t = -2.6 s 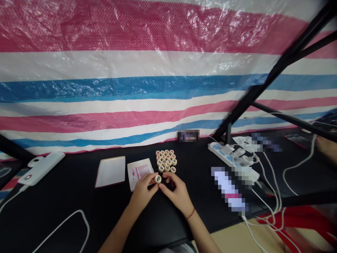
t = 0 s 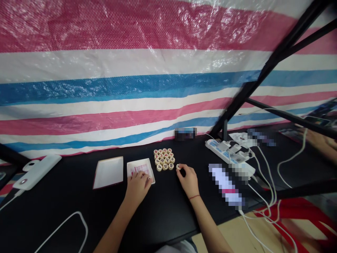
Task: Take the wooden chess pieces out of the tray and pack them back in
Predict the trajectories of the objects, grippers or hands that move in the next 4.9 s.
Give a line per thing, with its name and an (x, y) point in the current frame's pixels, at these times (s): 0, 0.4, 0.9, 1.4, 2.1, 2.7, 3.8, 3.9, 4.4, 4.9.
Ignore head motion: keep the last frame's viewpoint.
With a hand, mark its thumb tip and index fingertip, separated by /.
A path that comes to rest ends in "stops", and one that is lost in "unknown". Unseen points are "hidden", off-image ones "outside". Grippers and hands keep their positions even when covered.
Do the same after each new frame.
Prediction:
white square tray: (140, 171) (142, 172) (141, 172) (141, 172) (140, 172) (141, 172) (141, 167) (141, 167) (143, 162) (143, 159)
red-edged box lid: (109, 172) (109, 172) (109, 172) (109, 172) (109, 172) (109, 172) (107, 172) (108, 172) (115, 170) (119, 165)
folded red and white chessboard sheet: (140, 171) (140, 171) (140, 171) (140, 171) (140, 172) (166, 188) (169, 183) stops
round wooden chess piece: hidden hidden (160, 179) (176, 166) stops
left hand: (149, 179)/(149, 179) (149, 180)/(150, 181) (158, 178)/(158, 178) (143, 185)/(145, 184) (142, 185)/(141, 187) (141, 185)/(141, 186) (133, 179)/(130, 170) (131, 179)/(127, 172) (137, 176)/(136, 172) (137, 171)/(136, 168)
right hand: (179, 170)/(179, 168) (177, 169)/(176, 166) (162, 184)/(159, 178) (176, 168)/(176, 164) (140, 169)/(138, 167) (168, 181)/(162, 171) (166, 187)/(161, 184) (160, 188)/(155, 187) (145, 180)/(141, 180) (139, 186)/(138, 188)

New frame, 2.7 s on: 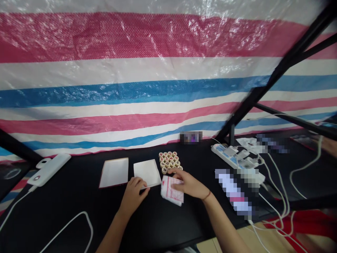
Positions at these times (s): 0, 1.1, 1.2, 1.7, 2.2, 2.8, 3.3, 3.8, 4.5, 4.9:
white square tray: (147, 174) (147, 168) (147, 168) (148, 164) (149, 161) stops
red-edged box lid: (114, 172) (113, 172) (114, 172) (121, 171) (125, 166) stops
left hand: (147, 187)/(146, 188) (138, 180)/(135, 171) (137, 181)/(133, 173) (142, 178)/(141, 173) (142, 173)/(142, 169) (143, 183)/(142, 190) stops
right hand: (174, 184)/(168, 174) (172, 190)/(167, 187) (166, 190)/(160, 189) (150, 182)/(146, 182) (144, 188)/(143, 190) (146, 185)/(145, 187) stops

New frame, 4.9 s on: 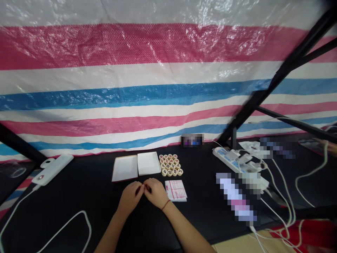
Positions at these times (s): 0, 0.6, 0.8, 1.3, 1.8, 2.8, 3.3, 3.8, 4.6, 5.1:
left hand: (143, 185)/(142, 192) (143, 186)/(142, 192) (143, 185)/(142, 192) (143, 185)/(142, 192) (143, 185)/(142, 192) (143, 185)/(142, 192) (143, 185)/(142, 192) (143, 185)/(142, 192) (143, 185)/(142, 192) (145, 176)/(147, 172)
right hand: (146, 187)/(144, 189) (146, 187)/(144, 189) (146, 187)/(144, 189) (146, 187)/(145, 189) (146, 187)/(144, 189) (146, 187)/(144, 189) (146, 187)/(144, 189) (146, 187)/(144, 190) (146, 187)/(144, 189) (174, 192)/(172, 185)

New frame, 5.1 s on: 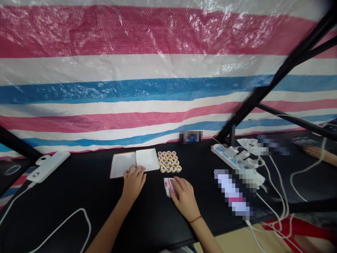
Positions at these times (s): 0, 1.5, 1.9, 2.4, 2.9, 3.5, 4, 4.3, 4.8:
white square tray: (147, 160) (151, 177) (151, 178) (151, 184) stops
folded red and white chessboard sheet: (173, 188) (151, 184) stops
left hand: (143, 173)/(146, 169) (143, 193)/(146, 192) (143, 194)/(146, 193) (134, 180)/(135, 171) (144, 176)/(143, 167) (142, 175)/(142, 168) (141, 174)/(143, 165) (141, 174)/(143, 170) (140, 175)/(145, 167)
right hand: (172, 188)/(170, 181) (155, 154)/(157, 152) (157, 154)/(156, 153) (141, 176)/(138, 174) (150, 174)/(145, 171) (148, 175)/(143, 174) (152, 161)/(148, 157) (155, 157)/(153, 155) (157, 152)/(159, 151)

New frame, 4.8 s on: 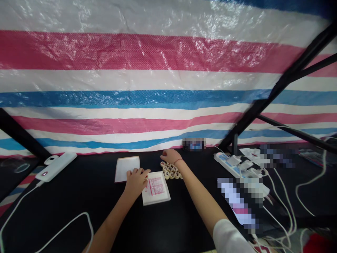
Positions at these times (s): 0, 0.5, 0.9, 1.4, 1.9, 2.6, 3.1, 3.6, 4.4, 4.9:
round wooden chess piece: hidden hidden (157, 160) (150, 177) (151, 177) hidden hidden hidden hidden hidden
round wooden chess piece: hidden hidden hidden hidden hidden hidden (153, 169) (167, 172) (155, 176) hidden
left hand: (145, 179)/(149, 171) (144, 179)/(147, 178) (144, 180)/(147, 174) (150, 180)/(150, 172) (152, 179)/(152, 170) (150, 179)/(153, 173) (154, 172)/(156, 164) (157, 178)/(157, 180) (153, 180)/(156, 171) (156, 178)/(157, 172)
right hand: (161, 158)/(163, 157) (167, 162)/(166, 159) (159, 163)/(156, 159) (156, 179)/(150, 175) (162, 168)/(157, 164) (172, 161)/(170, 158) (153, 170)/(152, 164) (164, 168)/(165, 168) (157, 179)/(155, 178) (174, 154)/(176, 153)

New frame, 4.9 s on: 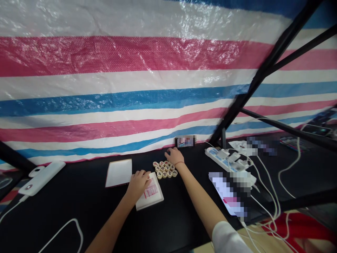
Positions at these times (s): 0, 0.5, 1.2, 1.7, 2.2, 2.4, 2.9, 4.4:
round wooden chess piece: hidden hidden (158, 172) (170, 171) (155, 179) (153, 180) (153, 179) hidden
left hand: (149, 179)/(150, 173) (149, 182)/(151, 175) (146, 174)/(148, 169) (156, 182)/(156, 184) (153, 182)/(154, 176) (151, 183)/(153, 173) (150, 182)/(152, 174) (138, 186)/(137, 175)
right hand: (166, 153)/(168, 152) (167, 157)/(168, 155) (156, 165)/(156, 167) (167, 173)/(168, 169) (158, 180)/(152, 178) (155, 179)/(152, 180) (155, 180)/(153, 181) (135, 180)/(136, 178)

